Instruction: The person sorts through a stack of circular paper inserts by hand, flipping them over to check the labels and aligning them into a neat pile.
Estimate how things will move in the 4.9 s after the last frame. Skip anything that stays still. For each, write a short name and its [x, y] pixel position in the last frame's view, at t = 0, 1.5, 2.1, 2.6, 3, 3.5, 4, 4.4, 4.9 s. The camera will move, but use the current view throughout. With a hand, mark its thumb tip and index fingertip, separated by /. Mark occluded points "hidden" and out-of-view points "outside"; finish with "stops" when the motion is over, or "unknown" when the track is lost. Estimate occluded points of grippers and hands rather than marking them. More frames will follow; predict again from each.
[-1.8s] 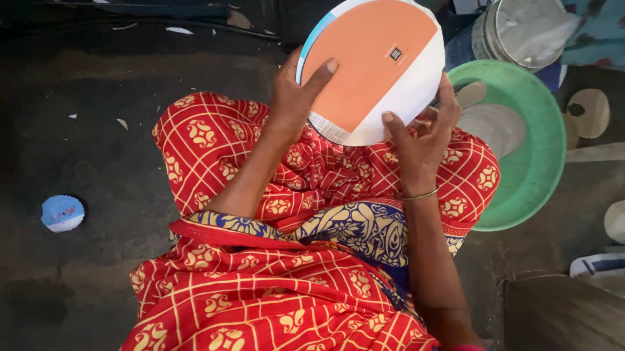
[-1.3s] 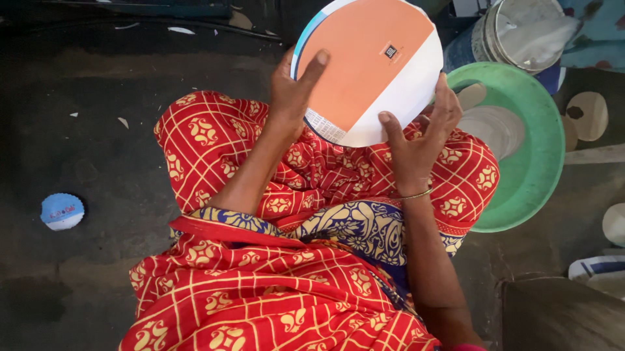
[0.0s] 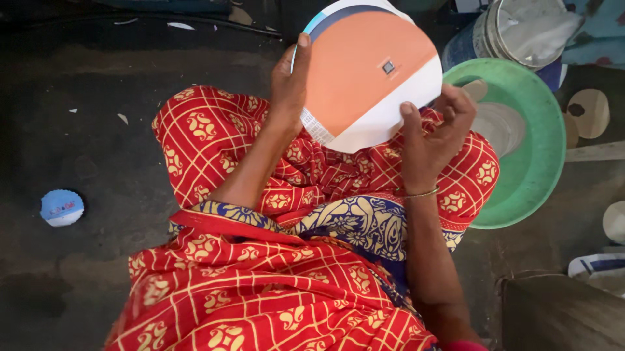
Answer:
stack of circular paper inserts: [365, 72] [348, 54] [359, 65] [359, 59] [344, 50] [334, 65] [323, 36] [361, 58] [373, 81]
navy and white paper disc: hidden [352, 58] [365, 73] [366, 78] [468, 45] [425, 52] [487, 49] [449, 61] hidden
white paper disc with light blue stripe: hidden hidden hidden hidden [344, 52] [332, 70] [323, 36] [357, 51] [373, 75]
left hand: [303, 42]/[323, 44] [274, 25]/[289, 17] [305, 42]/[315, 38] [292, 43]/[309, 39] [282, 37]/[293, 32] [308, 44]/[307, 36] [270, 32]/[271, 24] [282, 32]/[296, 27] [309, 41]/[326, 38]
right hand: [407, 105]/[445, 89] [434, 95]/[426, 78] [410, 100]/[430, 81] [413, 105]/[439, 89] [488, 99]/[495, 80] [461, 99]/[467, 94] [507, 103]/[548, 88] [448, 100]/[441, 79] [437, 98]/[416, 86]

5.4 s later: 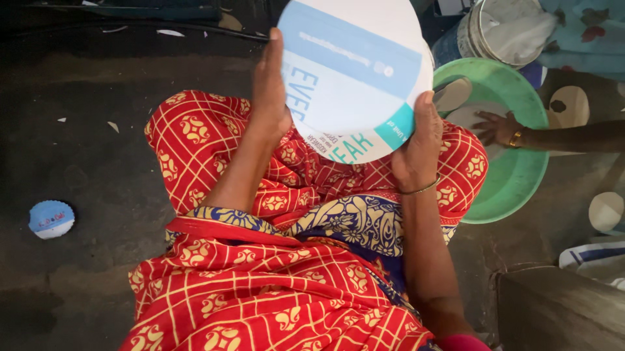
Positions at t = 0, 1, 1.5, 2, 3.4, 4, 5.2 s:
stack of circular paper inserts: [357, 83] [374, 80] [380, 85] [397, 87] [399, 61] [372, 72] [438, 49]
white paper disc with light blue stripe: [350, 60] [312, 145] [313, 149] [279, 125] [258, 112] [301, 146] [280, 103]
left hand: [276, 36]/[288, 34] [322, 70]/[306, 53] [320, 64]/[309, 61] [272, 26]/[276, 32] [204, 16]/[211, 11] [294, 41]/[294, 39] [205, 25]/[211, 30]
right hand: [430, 95]/[407, 82] [425, 99]/[409, 86] [437, 98]/[424, 78] [447, 93]/[436, 75] [436, 93]/[435, 74] [414, 97]/[416, 89] [474, 96]/[466, 83]

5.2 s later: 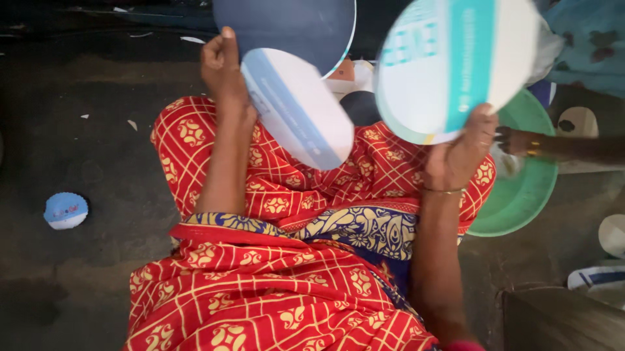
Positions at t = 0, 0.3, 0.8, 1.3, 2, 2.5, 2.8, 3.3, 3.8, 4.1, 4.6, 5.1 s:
stack of circular paper inserts: [454, 63] [474, 58] [374, 97] [379, 99] [337, 131] [382, 91] [375, 99] [390, 99] [389, 98] [390, 100] [383, 103] [391, 97]
white paper disc with light blue stripe: [297, 109] [310, 137] [310, 168] [309, 119] [337, 129] [384, 91] [376, 97] [398, 97] [418, 94] [423, 95] [403, 99] [423, 93]
left hand: [231, 32]/[235, 37] [276, 46]/[272, 47] [323, 71]/[324, 71] [251, 44]/[271, 56] [289, 51]/[291, 59] [343, 105]/[346, 76] [342, 94]/[349, 85] [344, 102]/[359, 74] [341, 101]/[361, 76] [343, 103]/[362, 73] [344, 118]/[358, 66] [343, 99]/[347, 50]
right hand: [489, 110]/[481, 98] [500, 104]/[509, 75] [422, 107]/[441, 84] [405, 114]/[405, 105] [364, 135]/[374, 131] [420, 112]/[444, 86] [416, 109]/[430, 89] [431, 111]/[427, 89] [435, 112]/[426, 89] [432, 109]/[420, 87] [425, 112]/[415, 90] [433, 113]/[424, 89]

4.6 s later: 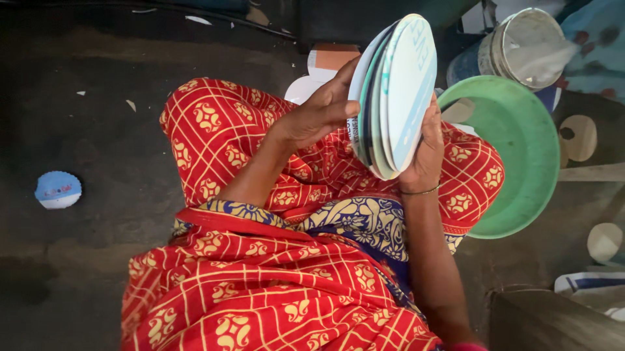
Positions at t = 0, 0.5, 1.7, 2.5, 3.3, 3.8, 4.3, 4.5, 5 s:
stack of circular paper inserts: [393, 96] [401, 90] [404, 84] [410, 81] [394, 68] [392, 73] [405, 61] [428, 78] [372, 99]
white paper disc with light blue stripe: [411, 93] [432, 87] [424, 83] [437, 79] [412, 84] [399, 90] [423, 83] [430, 86] [377, 103]
left hand: [354, 108]/[369, 55] [353, 89]/[359, 38] [372, 95]/[382, 65] [376, 100]/[381, 56] [318, 59]/[313, 17] [340, 73]/[339, 28] [284, 38]/outside [237, 25]/outside [275, 39]/[268, 2]
right hand: [434, 106]/[424, 84] [442, 108]/[433, 83] [445, 111]/[436, 88] [447, 111]/[435, 93] [452, 110]/[455, 89] [434, 107]/[431, 90] [461, 109]/[465, 90] [466, 107]/[469, 90] [420, 107]/[420, 93]

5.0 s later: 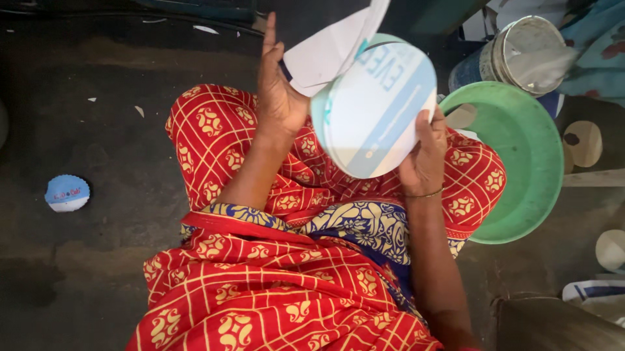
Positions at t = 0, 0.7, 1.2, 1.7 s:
stack of circular paper inserts: [376, 105] [366, 92] [384, 81] [391, 95]
left hand: [281, 48]/[275, 13] [281, 46]/[268, 8] [325, 67]/[325, 37] [340, 77]/[337, 39]
right hand: [424, 114]/[424, 99] [417, 116]/[424, 101] [427, 119]/[440, 95] [428, 115]/[445, 98]

